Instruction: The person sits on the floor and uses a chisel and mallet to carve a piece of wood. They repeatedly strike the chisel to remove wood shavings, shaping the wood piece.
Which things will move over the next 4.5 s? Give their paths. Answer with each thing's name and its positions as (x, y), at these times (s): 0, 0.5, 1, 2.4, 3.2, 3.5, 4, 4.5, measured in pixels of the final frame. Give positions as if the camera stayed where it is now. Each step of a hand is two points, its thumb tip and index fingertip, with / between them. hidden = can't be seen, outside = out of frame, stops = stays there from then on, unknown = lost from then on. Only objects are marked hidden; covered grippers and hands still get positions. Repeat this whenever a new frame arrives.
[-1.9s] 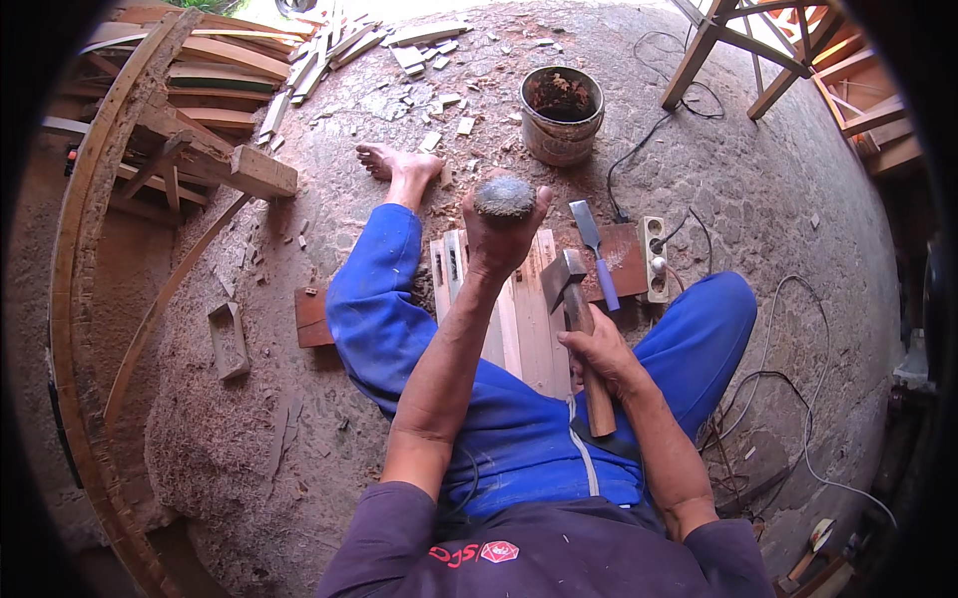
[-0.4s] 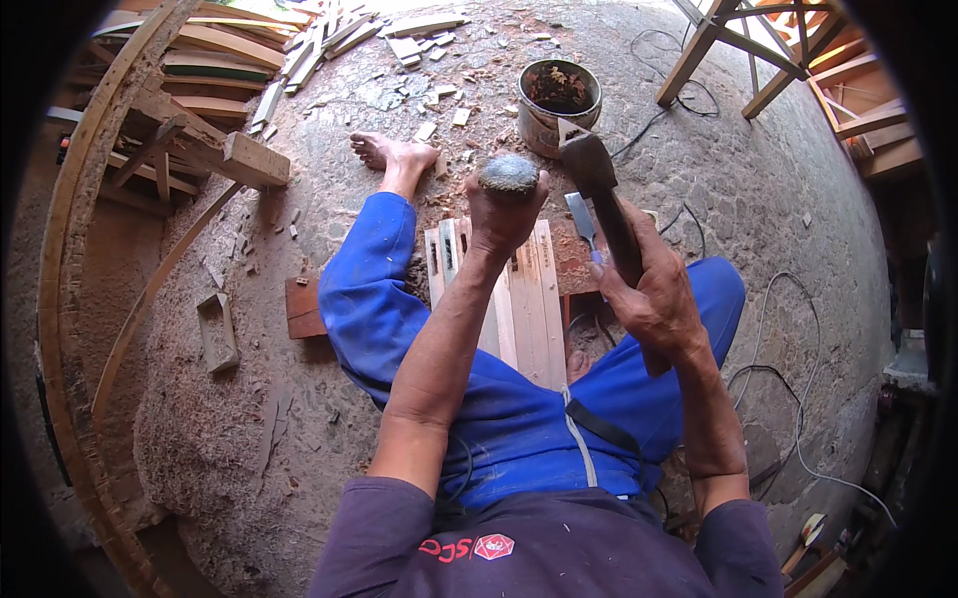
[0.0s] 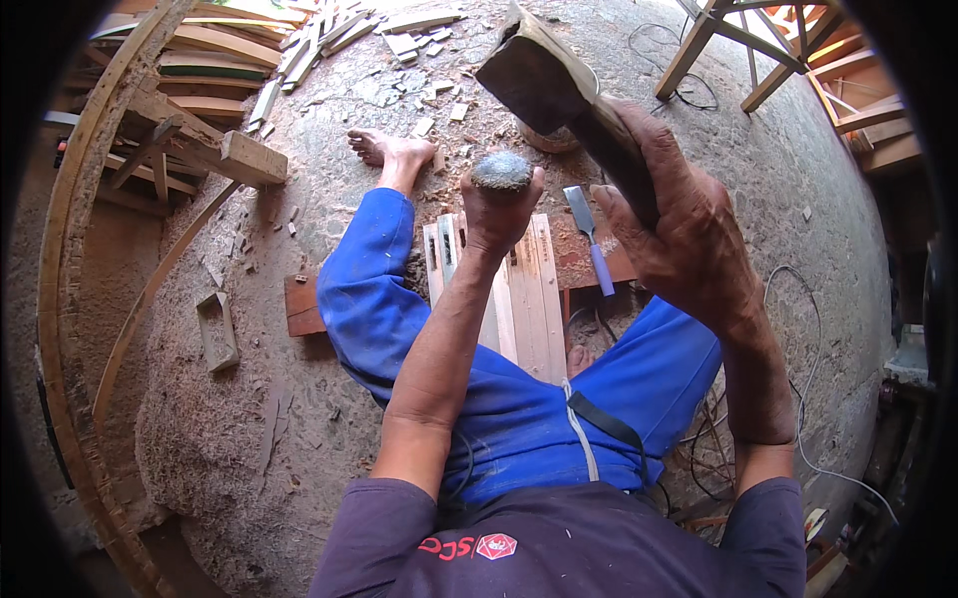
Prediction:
chisel with frayed wooden handle: (501, 175) (483, 148) (494, 160) (493, 146) (529, 347) (490, 294) (458, 208) (491, 184)
hatchet with wooden handle: (584, 120) (624, 38) (531, 134) outside (575, 243) (571, 344) (586, 233) (587, 248)
left hand: (542, 172)/(526, 172) (522, 152)/(514, 160) (534, 154)/(528, 151) (524, 140)/(519, 151) (560, 339)/(549, 333) (558, 281)/(520, 270) (511, 196)/(491, 194) (538, 178)/(515, 179)
right hand: (611, 200)/(603, 114) (615, 109)/(596, 18) (595, 187)/(565, 119) (571, 52)/outside (609, 270)/(589, 234) (605, 339)/(597, 328) (586, 262)/(585, 235) (579, 280)/(576, 256)

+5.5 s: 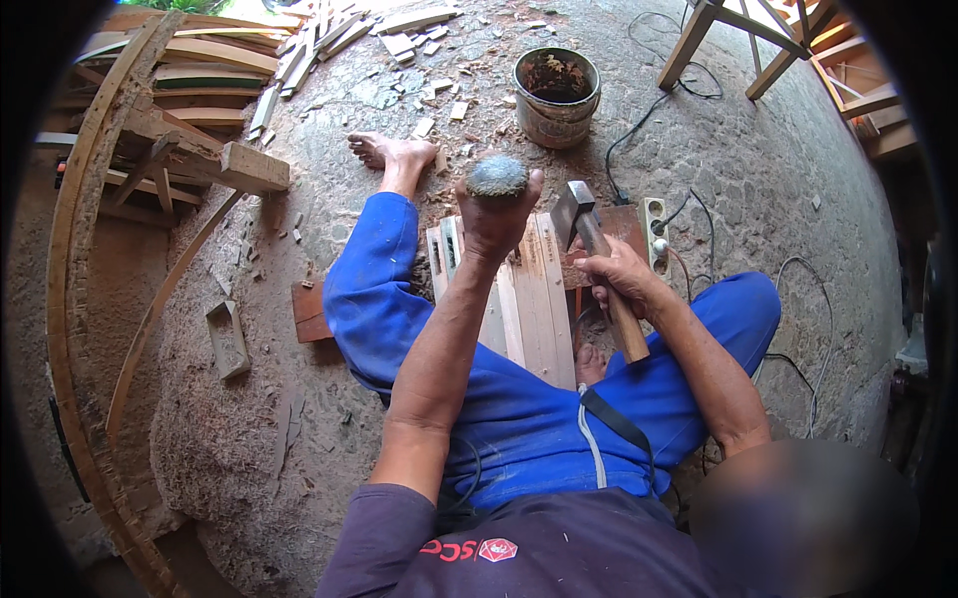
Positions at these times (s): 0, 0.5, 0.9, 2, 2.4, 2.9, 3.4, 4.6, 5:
chisel with frayed wooden handle: (497, 181) (517, 174) (502, 182) (489, 147) (510, 219) (488, 167) (491, 157) (495, 173) (516, 312)
hatchet with wooden handle: (591, 242) (605, 209) (551, 135) (647, 21) (538, 195) (502, 102) (744, 86) (576, 162) (594, 245)
left hand: (541, 178)/(523, 179) (550, 173)/(538, 176) (544, 181)/(532, 164) (525, 149)/(517, 162) (543, 185)/(529, 163) (534, 176)/(518, 165) (538, 148)/(532, 159) (538, 177)/(526, 185) (554, 294)/(537, 288)
right hand: (578, 265)/(578, 247) (599, 256)/(604, 200) (597, 213)/(575, 124) (616, 60)/outside (589, 236)/(556, 172) (588, 177)/(567, 130) outside (599, 206)/(587, 169) (615, 272)/(606, 240)

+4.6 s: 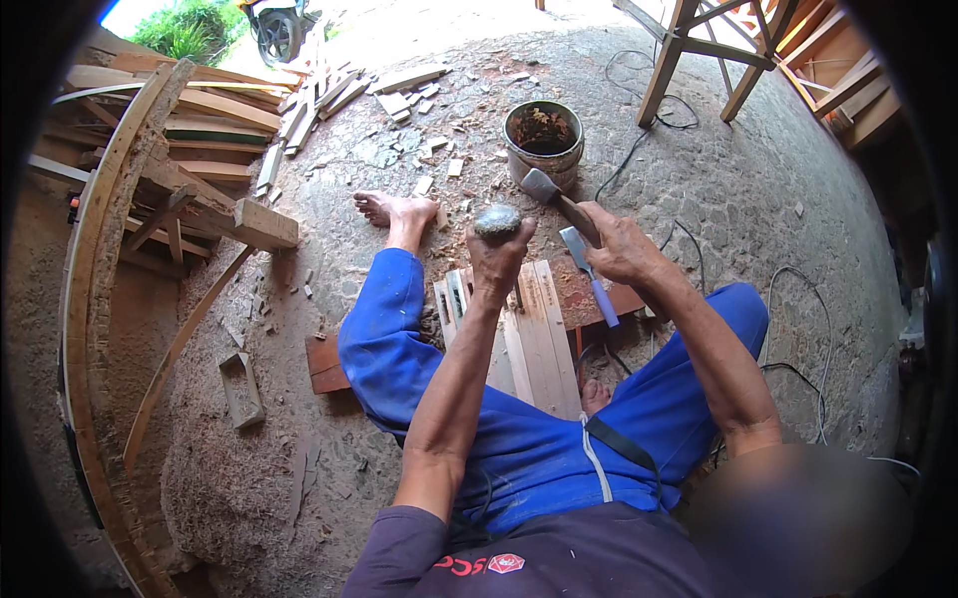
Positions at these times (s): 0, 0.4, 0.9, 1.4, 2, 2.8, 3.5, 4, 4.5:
chisel with frayed wooden handle: (497, 226) (524, 350) (448, 269) (459, 278) (478, 264) (506, 284) (504, 264) (538, 380) (494, 267)
hatchet with wooden handle: (569, 209) (591, 284) (565, 397) (589, 257) (599, 261) (537, 261) (549, 265) (605, 284) (580, 310)
left hand: (536, 226)/(525, 234) (557, 332)/(541, 327) (504, 242)/(460, 238) (500, 260)/(484, 260) (517, 250)/(501, 252) (546, 253)/(533, 236) (540, 247)/(535, 243) (557, 420)/(557, 412) (537, 260)/(512, 246)
right hand: (592, 248)/(579, 215) (613, 308)/(602, 278) (596, 387)/(586, 382) (591, 293)/(596, 266) (590, 296)/(593, 276) (587, 298)/(562, 237) (579, 306)/(570, 261) (585, 312)/(593, 273) (570, 337)/(567, 304)

